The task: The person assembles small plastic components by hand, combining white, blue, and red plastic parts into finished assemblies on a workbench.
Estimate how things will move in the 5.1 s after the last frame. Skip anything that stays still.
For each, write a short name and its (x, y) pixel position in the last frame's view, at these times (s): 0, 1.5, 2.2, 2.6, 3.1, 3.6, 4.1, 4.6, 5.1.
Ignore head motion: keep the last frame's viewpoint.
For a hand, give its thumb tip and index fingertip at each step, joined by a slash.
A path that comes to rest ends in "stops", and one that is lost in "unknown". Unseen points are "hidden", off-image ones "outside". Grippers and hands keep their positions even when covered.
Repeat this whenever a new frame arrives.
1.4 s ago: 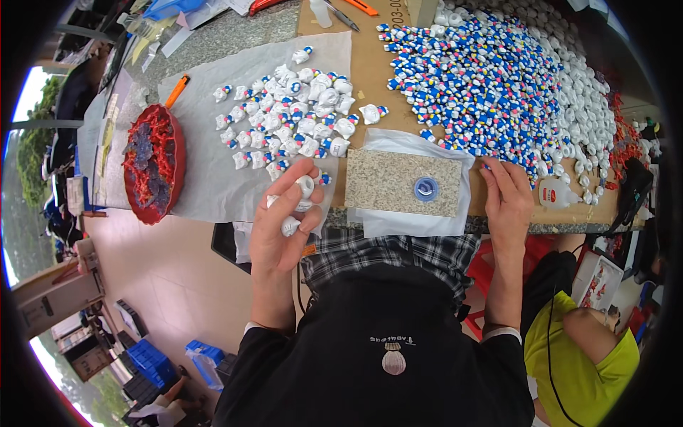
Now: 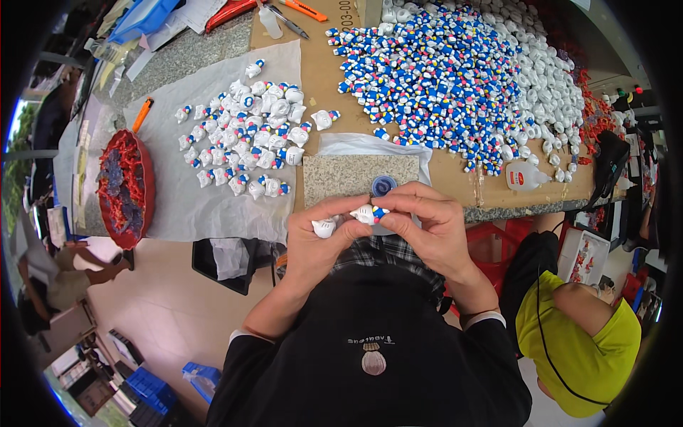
white plastic figurine head: (364, 215) (315, 139) stops
blue plastic figurine body: (380, 215) (326, 141) stops
white plastic figurine head: (323, 227) (298, 182) (361, 214) (343, 216) (345, 214) (370, 206) (370, 205) (373, 214) (373, 211)
blue plastic figurine body: hidden (381, 119) (396, 186) (383, 191) (389, 187) (393, 203) (385, 210) stops
white plastic figurine head: hidden (297, 205) (316, 219) (326, 226) (342, 235) (360, 225) (344, 213) (338, 218) hidden
white plastic figurine head: hidden (291, 222) hidden hidden hidden (351, 242) hidden hidden hidden
left hand: (366, 227)/(363, 198) (272, 170)/(309, 163) (362, 217)/(375, 195) (351, 225)/(349, 195) (339, 204)/(351, 205) (350, 194)/(369, 197) (375, 220)/(371, 191) (385, 233)/(373, 200) (381, 229)/(371, 199)
right hand: (385, 220)/(378, 202) (378, 127)/(383, 119) (404, 197)/(400, 179) (393, 202)/(391, 190) (399, 193)/(394, 182) (403, 208)/(393, 191) (390, 215)/(392, 196) (398, 222)/(395, 202) (400, 217)/(390, 197)

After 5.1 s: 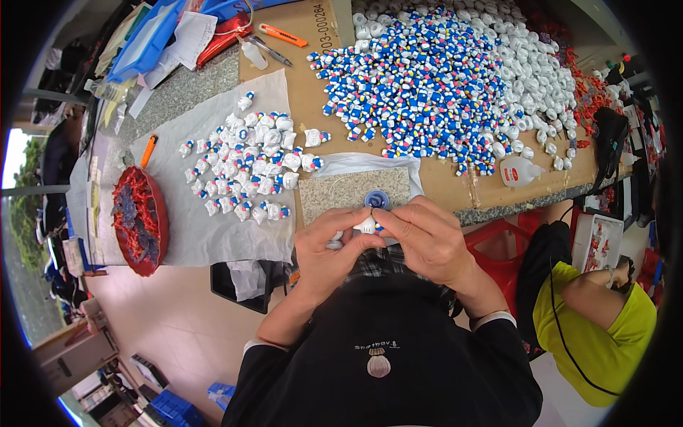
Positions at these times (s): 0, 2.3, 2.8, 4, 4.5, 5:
white plastic figurine head: (366, 225) (308, 76) stops
white plastic figurine head: hidden hidden (328, 208) (358, 209) (262, 111) (296, 105)
blue plastic figurine body: hidden (381, 201) (374, 203) (371, 208) (275, 108) (289, 104)
white plastic figurine head: hidden (332, 217) (319, 232) (326, 225) (323, 211) (320, 197)
left hand: (378, 241)/(365, 214) (361, 213)/(360, 195) (307, 206)/(337, 187) (372, 224)/(359, 196) (276, 114)/(259, 100) (301, 112)/(295, 95)
right hand: (395, 228)/(381, 211) (387, 207)/(382, 191) (389, 214)/(383, 203) (377, 215)/(372, 200) (361, 147)/(354, 144) (379, 168)/(372, 156)

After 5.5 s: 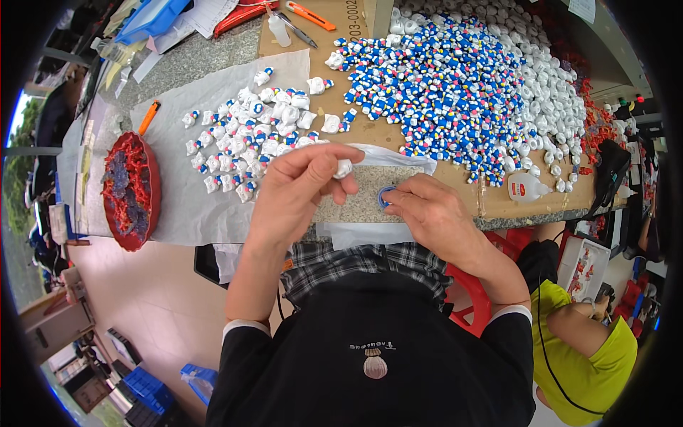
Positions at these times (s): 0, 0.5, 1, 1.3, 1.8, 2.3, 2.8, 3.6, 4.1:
white plastic figurine head: (343, 168) (365, 196) (375, 209) (371, 200) (235, 101) (244, 66) stops
blue plastic figurine body: (385, 199) (399, 196) (389, 210) (384, 202) hidden hidden hidden hidden (242, 76)
left hand: (333, 161)/(346, 140) (364, 209)/(368, 177) (377, 219)/(384, 188) (375, 209)/(380, 185) (240, 104)/(236, 89) (446, 14)/(453, 6) outside (450, 11)/(444, 10) (333, 172)/(363, 156)
right hand: (396, 212)/(393, 199) (405, 204)/(403, 188) (394, 216)/(393, 203) (387, 208)/(386, 196) (432, 140)/(437, 127) (433, 146)/(442, 126) (434, 154)/(435, 133) (433, 148)/(435, 130) (447, 126)/(456, 109)

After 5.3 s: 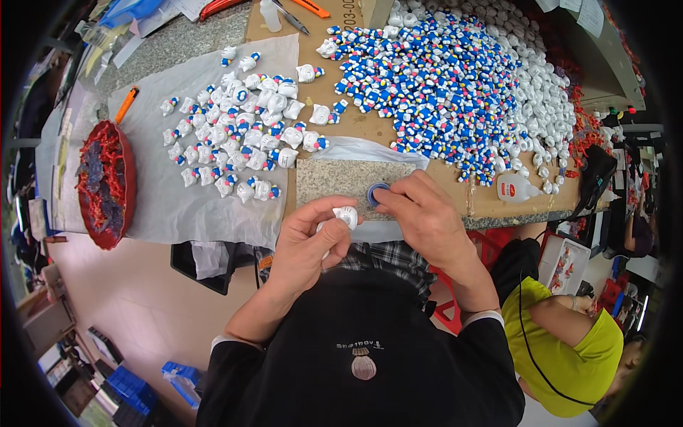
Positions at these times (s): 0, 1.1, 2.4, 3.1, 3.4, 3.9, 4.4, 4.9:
white plastic figurine head: (346, 217) (365, 213) hidden hidden hidden hidden hidden hidden
blue plastic figurine body: (376, 196) (382, 216) hidden hidden hidden hidden hidden hidden
white plastic figurine head: hidden (335, 225) (333, 206) (361, 206) (367, 221) (271, 151) hidden hidden
blue plastic figurine body: hidden hidden (378, 200) (378, 202) (381, 220) hidden hidden hidden
white plastic figurine head: hidden hidden (324, 243) hidden hidden hidden (384, 183) (390, 195)
blue plastic figurine body: hidden hidden hidden hidden hidden (438, 150) (418, 182) (402, 196)
left hand: (342, 223)/(349, 197) (367, 223)/(364, 198) (324, 211)/(333, 186) (362, 221)/(362, 192) (364, 232)/(363, 207) (280, 159)/(270, 141) (366, 197)/(365, 167) (378, 210)/(378, 183)
right hand: (391, 210)/(384, 198) (378, 221)/(379, 201) (388, 210)/(385, 199) (384, 206)/(380, 190) (383, 226)/(382, 210) (435, 157)/(436, 146) (410, 188)/(411, 171) (387, 208)/(394, 191)

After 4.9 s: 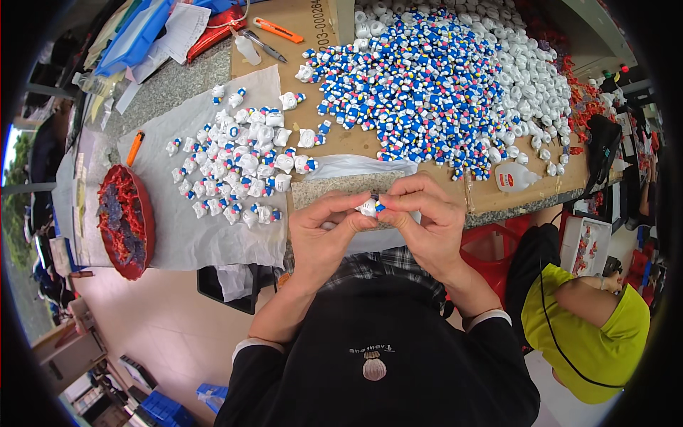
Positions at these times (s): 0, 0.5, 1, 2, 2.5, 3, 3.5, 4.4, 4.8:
white plastic figurine head: (367, 208) (369, 214) (360, 209) (238, 216) (179, 212) stops
blue plastic figurine body: (380, 207) (384, 215) (374, 210) (233, 208) (182, 203) stops
white plastic figurine head: hidden hidden hidden (241, 253) (272, 238) (308, 221) (379, 237) (354, 244) (344, 238)
blue plastic figurine body: hidden hidden hidden hidden hidden (424, 141) (407, 219) (371, 209) (372, 208)
left hand: (371, 221)/(368, 195) (369, 221)/(370, 201) (358, 218)/(357, 195) (231, 215)/(247, 199) (166, 220)/(156, 215) (272, 208)/(301, 199) (372, 235)/(384, 220) (347, 249)/(358, 224) (338, 239)/(344, 210)
right hand: (381, 218)/(383, 201) (382, 234)/(387, 202) (381, 240)/(379, 202) (452, 174)/(451, 179) (446, 169)/(448, 160) (426, 151)/(427, 137) (411, 221)/(404, 203) (388, 214)/(378, 204) (383, 217)/(379, 202)

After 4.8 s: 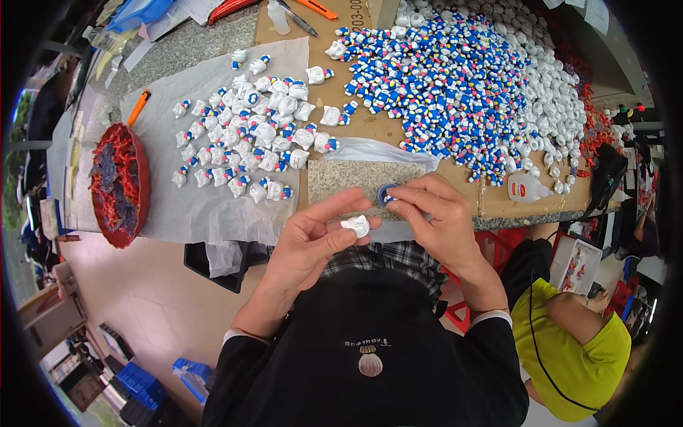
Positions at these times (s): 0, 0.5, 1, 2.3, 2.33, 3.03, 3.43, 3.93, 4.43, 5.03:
white plastic figurine head: (356, 225) (364, 207) (374, 218) hidden hidden hidden hidden hidden hidden hidden
blue plastic figurine body: (387, 197) (395, 210) (387, 221) hidden hidden hidden hidden hidden hidden hidden
handful of white figurine heads: hidden hidden hidden hidden hidden hidden hidden (375, 217) (377, 247) (383, 245)
blue plastic figurine body: hidden hidden hidden hidden hidden hidden hidden (461, 186) (408, 238) (426, 219)
left hand: (351, 226)/(359, 196) (355, 213)/(367, 190) (372, 231)/(373, 203) (402, 50)/(407, 37) (417, 39)/(422, 27) outside outside (378, 190)/(390, 176) (397, 247)/(401, 236) (386, 239)/(398, 226)
right hand: (397, 208)/(395, 193) (404, 217)/(398, 199) (385, 227)/(385, 213) (458, 162)/(472, 146) (458, 162)/(472, 146) (455, 165)/(461, 151) (451, 164)/(459, 151) (458, 196)/(468, 177) (413, 245)/(413, 228) (427, 225)/(427, 212)

